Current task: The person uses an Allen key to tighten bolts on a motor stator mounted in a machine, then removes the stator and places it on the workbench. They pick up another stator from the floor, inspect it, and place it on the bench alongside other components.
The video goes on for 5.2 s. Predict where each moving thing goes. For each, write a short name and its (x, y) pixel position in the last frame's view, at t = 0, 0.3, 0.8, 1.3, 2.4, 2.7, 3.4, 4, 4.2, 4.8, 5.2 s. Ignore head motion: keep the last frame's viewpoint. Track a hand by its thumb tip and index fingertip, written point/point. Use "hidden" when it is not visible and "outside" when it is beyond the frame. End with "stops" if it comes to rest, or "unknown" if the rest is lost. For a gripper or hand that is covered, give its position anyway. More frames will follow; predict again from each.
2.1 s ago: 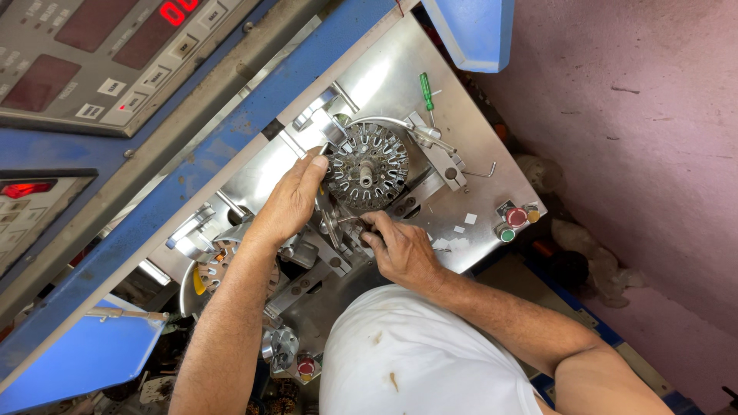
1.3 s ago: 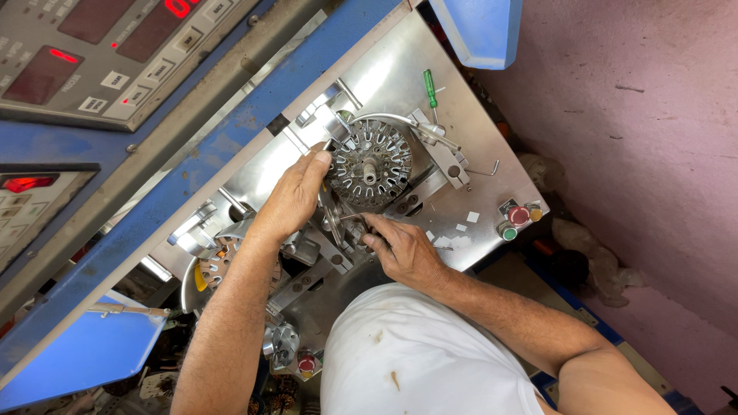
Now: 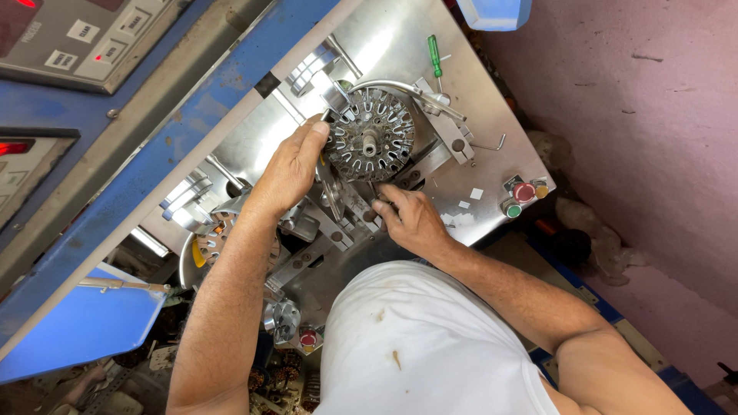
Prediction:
large L-shaped Allen key: (375, 191) hidden hidden hidden hidden hidden hidden hidden hidden hidden (382, 209)
left hand: (320, 125)/(321, 118) (317, 124)/(316, 122) (326, 164)/(326, 158) (332, 172)/(333, 164) (337, 164)/(337, 164) (338, 161)/(337, 159) (332, 163)/(332, 162) (333, 160)/(340, 159) stops
right hand: (377, 204)/(375, 194) (365, 188)/(366, 197) (363, 182)/(363, 187) (365, 182)/(364, 186) (366, 184)/(365, 176) (366, 180)/(363, 167) (358, 176)/(354, 162) (371, 179)/(378, 174) (372, 179)/(387, 186) (384, 188)/(391, 184) (372, 194)/(371, 199)

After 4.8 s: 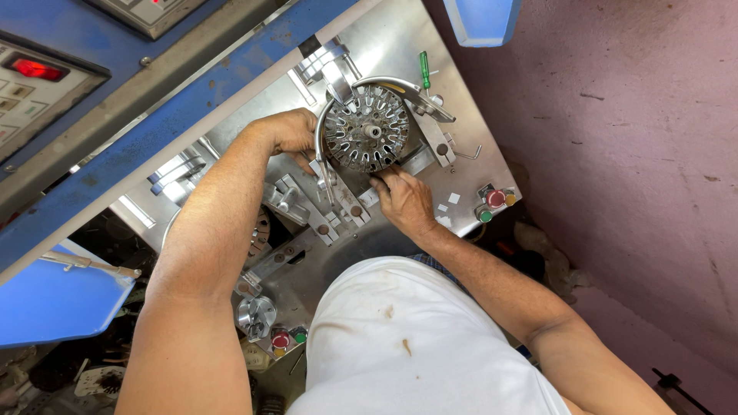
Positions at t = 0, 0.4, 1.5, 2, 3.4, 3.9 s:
large L-shaped Allen key: hidden (374, 197) hidden (378, 185) (360, 183) (361, 182)
left hand: (329, 151)/(331, 151) (328, 153)/(333, 155) (327, 136)/(328, 137) (307, 105)/(322, 113) (318, 110)/(320, 119) (317, 111)/(316, 120)
right hand: (374, 181)/(379, 179) (366, 181)/(363, 188) (362, 195)/(379, 196) (375, 193)/(375, 188) (335, 201)/(336, 186) (335, 201)/(337, 192)

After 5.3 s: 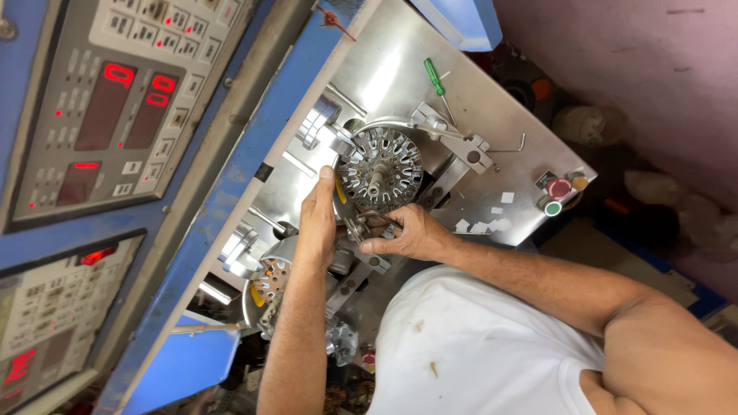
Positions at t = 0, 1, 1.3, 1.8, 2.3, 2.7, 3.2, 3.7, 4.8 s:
right hand: (365, 250)/(367, 232) (368, 220)/(372, 217) (371, 223)/(374, 214) (364, 232)/(361, 217) (361, 244)/(370, 225) (362, 246)/(370, 228) (362, 247)/(369, 229) (362, 248)/(371, 230) (363, 249)/(375, 233)

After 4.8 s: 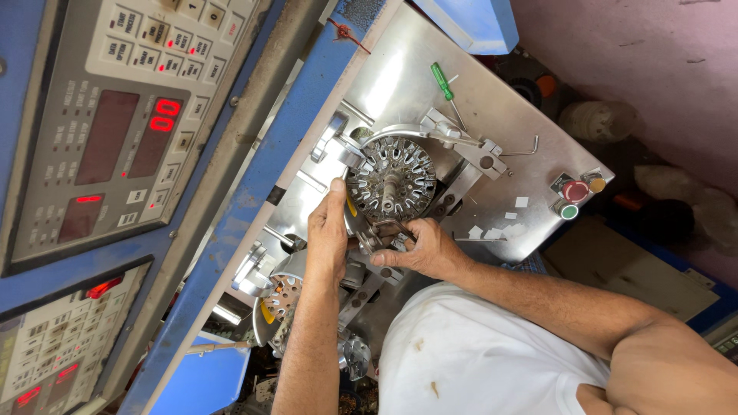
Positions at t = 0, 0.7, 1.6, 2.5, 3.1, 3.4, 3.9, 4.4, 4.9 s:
large L-shaped Allen key: (402, 228) (404, 230) (404, 225) (395, 224) (393, 222) (398, 223) (393, 247) (386, 251) (378, 245)
right hand: (375, 264)/(387, 246) (375, 264)/(385, 241) (385, 238)/(393, 237) (375, 231)/(377, 227) (377, 231)/(380, 225) (381, 233)/(387, 229) (378, 250)/(371, 231) (373, 249)/(378, 237) (373, 236)/(386, 241)

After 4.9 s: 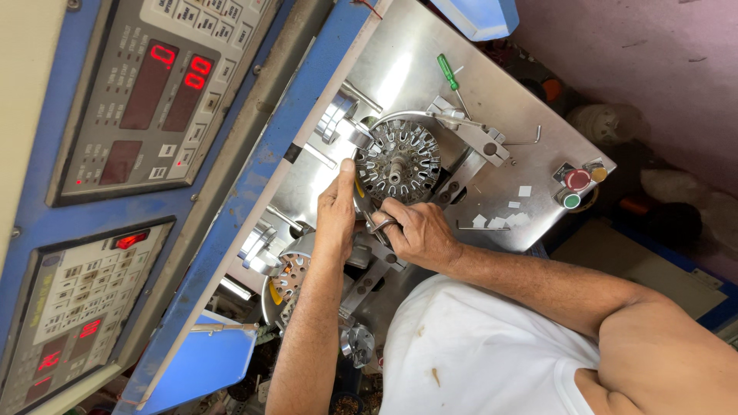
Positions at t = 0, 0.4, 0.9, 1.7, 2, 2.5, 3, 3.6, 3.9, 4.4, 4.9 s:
large L-shaped Allen key: (384, 224) (428, 213) (424, 216) (419, 220) (412, 216) (419, 216) (437, 211) (431, 208) (427, 208) (426, 208) (421, 222)
left hand: (345, 165)/(362, 168) (345, 165)/(353, 169) (343, 165)/(353, 169) (345, 165)/(354, 170) (343, 165)/(356, 167) (343, 165)/(354, 169) (332, 160)/(326, 156) (363, 194)/(364, 187) (364, 196)/(363, 188) (363, 195)/(354, 177) (363, 202)/(348, 181)
right hand: (379, 215)/(391, 220) (422, 227)/(423, 208) (413, 194)/(412, 188) (409, 208)/(399, 205) (408, 208)/(397, 202) (409, 205)/(407, 210) (425, 212)/(419, 213) (418, 211)/(414, 212) (417, 212)/(417, 205) (416, 213)/(418, 207) (409, 217)/(404, 222)

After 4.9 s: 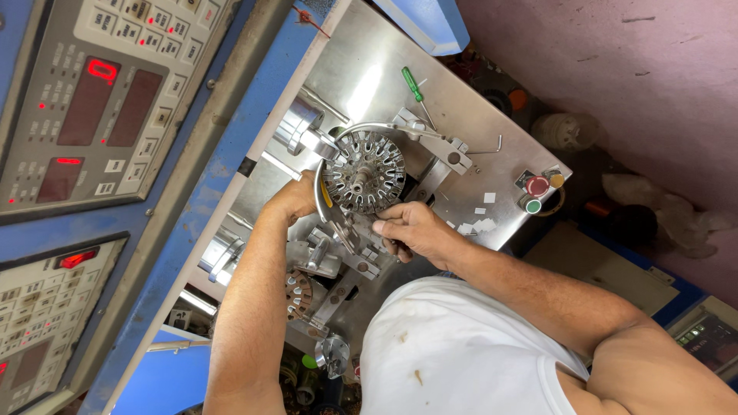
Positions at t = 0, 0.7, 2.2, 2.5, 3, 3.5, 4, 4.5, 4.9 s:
large L-shaped Allen key: (390, 231) (382, 236) (401, 217) (407, 230) (383, 233) (382, 244) (382, 256) (381, 238) (385, 231)
left hand: (334, 212)/(319, 191) (340, 208)/(340, 191) (340, 201)/(339, 188) (310, 195)/(309, 190) (365, 261)/(338, 222) (357, 235)/(343, 232) (356, 235)/(344, 231) (363, 240)/(343, 225) (356, 231)/(344, 224)
right hand: (378, 226)/(373, 231) (367, 223)/(365, 231) (397, 219)/(399, 212) (417, 243)/(416, 232) (400, 256)/(393, 247) (398, 277)/(389, 268) (388, 275)/(376, 259) (392, 268)/(386, 255) (393, 255)/(391, 241)

